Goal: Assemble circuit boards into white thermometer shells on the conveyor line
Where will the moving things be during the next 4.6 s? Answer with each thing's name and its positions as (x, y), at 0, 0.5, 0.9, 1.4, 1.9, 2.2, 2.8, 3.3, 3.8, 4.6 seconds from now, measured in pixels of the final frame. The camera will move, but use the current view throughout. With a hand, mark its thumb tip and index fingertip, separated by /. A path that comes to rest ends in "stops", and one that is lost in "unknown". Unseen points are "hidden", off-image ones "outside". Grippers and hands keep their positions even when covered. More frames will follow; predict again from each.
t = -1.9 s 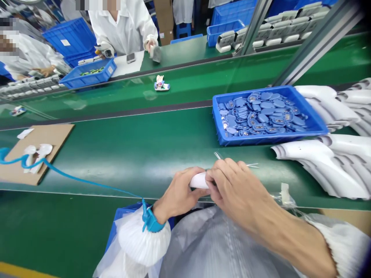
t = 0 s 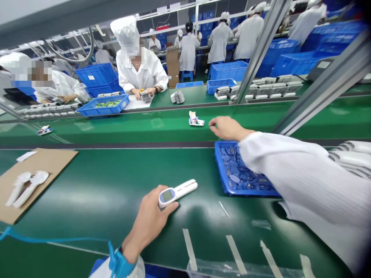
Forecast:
white thermometer with display: (176, 192) (160, 186) (160, 206) (220, 271) hidden hidden hidden hidden outside outside
half shell with circuit board: (196, 120) (183, 145) (173, 165) stops
blue oval battery cap: hidden hidden hidden hidden (274, 215) (248, 240) (238, 240) (241, 239) (288, 275) hidden
left hand: (173, 203)/(171, 198) (174, 209)/(171, 199) (165, 209)/(163, 204) (204, 220)/(198, 223) (210, 217)/(202, 222) (214, 222)/(206, 217) (199, 220)/(190, 222) (204, 223)/(198, 216) (249, 258)/(240, 238) (237, 241)/(233, 232)

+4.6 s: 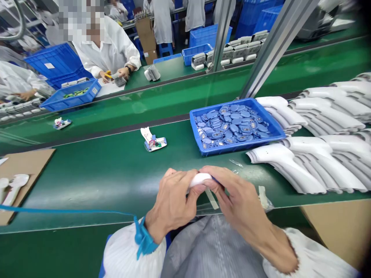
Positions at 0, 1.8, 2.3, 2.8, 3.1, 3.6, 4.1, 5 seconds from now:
white thermometer with display: (200, 180) (132, 99) (138, 93) stops
half shell with circuit board: (154, 141) (154, 141) (161, 144) (184, 168) (190, 186) (204, 197) (199, 185) (207, 191)
left hand: (203, 183)/(203, 179) (118, 100)/(124, 114) (162, 150)/(163, 140) (176, 166)/(172, 165) (191, 193)/(189, 188) (205, 204)/(201, 194) (195, 187)/(189, 184) (195, 182)/(197, 185)
right hand: (209, 180)/(201, 172) (209, 188)/(203, 180) (210, 186)/(206, 183) (193, 176)/(186, 173) (201, 188)/(194, 183) (201, 185)/(209, 197) (234, 166)/(233, 162) unknown

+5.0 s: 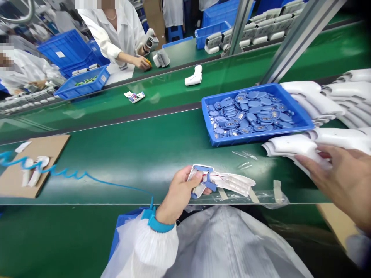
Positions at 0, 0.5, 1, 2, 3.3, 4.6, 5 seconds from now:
half shell with circuit board: (217, 181) (204, 177) (210, 170) (200, 167) (200, 171) (195, 177) (195, 174)
white thermometer shell cover: hidden (243, 173) (208, 179) (198, 172) (199, 173) (195, 179) (194, 176)
blue oval battery cap: hidden hidden hidden hidden (214, 153) (220, 193) (211, 187)
left hand: (207, 171)/(207, 174) (197, 161)/(210, 171) (215, 184)/(205, 177) (206, 177)/(196, 175) (208, 166)/(207, 157) (170, 154)/(179, 168) (181, 148)/(179, 164)

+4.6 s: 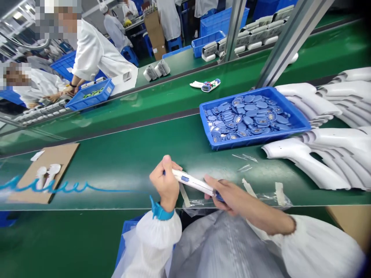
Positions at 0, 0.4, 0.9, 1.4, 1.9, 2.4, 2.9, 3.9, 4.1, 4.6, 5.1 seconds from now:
half shell with circuit board: (193, 181) (193, 179) (144, 86) (246, 72) stops
half shell with circuit board: (206, 86) (206, 86) (213, 75) (201, 75) (198, 176) (194, 167) (201, 174) (212, 181) (213, 184) (214, 187) (211, 180)
white thermometer shell cover: (193, 184) (193, 181) (144, 86) (246, 71) stops
blue oval battery cap: (219, 197) (211, 192) hidden hidden hidden hidden hidden hidden hidden hidden hidden
left hand: (169, 160)/(179, 173) (180, 154)/(179, 169) (127, 96)/(137, 105) (164, 131)/(161, 133) (210, 183)/(206, 178) (203, 176)/(193, 165) (208, 190)/(199, 167) (204, 184)/(208, 183) (203, 183)/(206, 187) (209, 179)/(205, 181) (219, 192)/(213, 177)
right hand: (204, 177)/(207, 195) (194, 184)/(197, 190) (217, 75)/(219, 78) (198, 54)/(205, 69) (215, 173)/(212, 170) (248, 159)/(252, 163) (207, 179)/(207, 185) (216, 185)/(228, 195) (216, 187)/(229, 198) (242, 175)/(242, 172) (251, 181)/(243, 178)

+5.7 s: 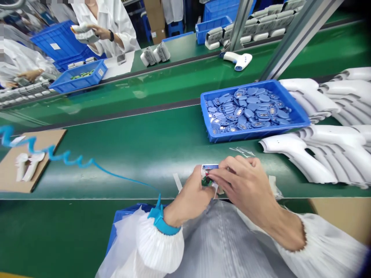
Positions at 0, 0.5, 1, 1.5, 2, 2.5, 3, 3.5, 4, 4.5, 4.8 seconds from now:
half shell with circuit board: (210, 175) (223, 177) (205, 171) (211, 170) (208, 170) (204, 176) (194, 162) (171, 148) (200, 149) (205, 151) (206, 153)
white thermometer shell cover: (294, 151) (268, 161) (243, 172) (211, 180) (204, 177) (203, 179) (190, 167) (170, 147) (200, 153) (205, 155) (206, 156)
blue oval battery cap: hidden hidden hidden hidden hidden hidden (221, 126) (212, 121) (210, 145) hidden hidden
left hand: (216, 190)/(217, 177) (212, 171)/(214, 175) (203, 164)/(210, 167) (220, 185)/(212, 173) (218, 186)/(213, 175) (217, 186)/(209, 178) (193, 173)/(186, 168) (179, 150)/(174, 147) (215, 154)/(206, 152) (211, 158)/(205, 159) (206, 160)/(201, 160)

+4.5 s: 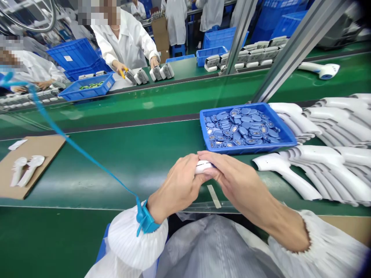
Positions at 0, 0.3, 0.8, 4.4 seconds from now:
half shell with circuit board: (203, 164) (204, 166) (203, 171) (174, 99)
white thermometer shell cover: (203, 168) (204, 169) (203, 174) (174, 99)
left hand: (209, 171)/(204, 172) (204, 173)/(200, 173) (195, 165)/(191, 171) (170, 136)/(167, 138)
right hand: (210, 168)/(197, 159) (214, 170)/(204, 164) (218, 174)/(211, 170) unknown

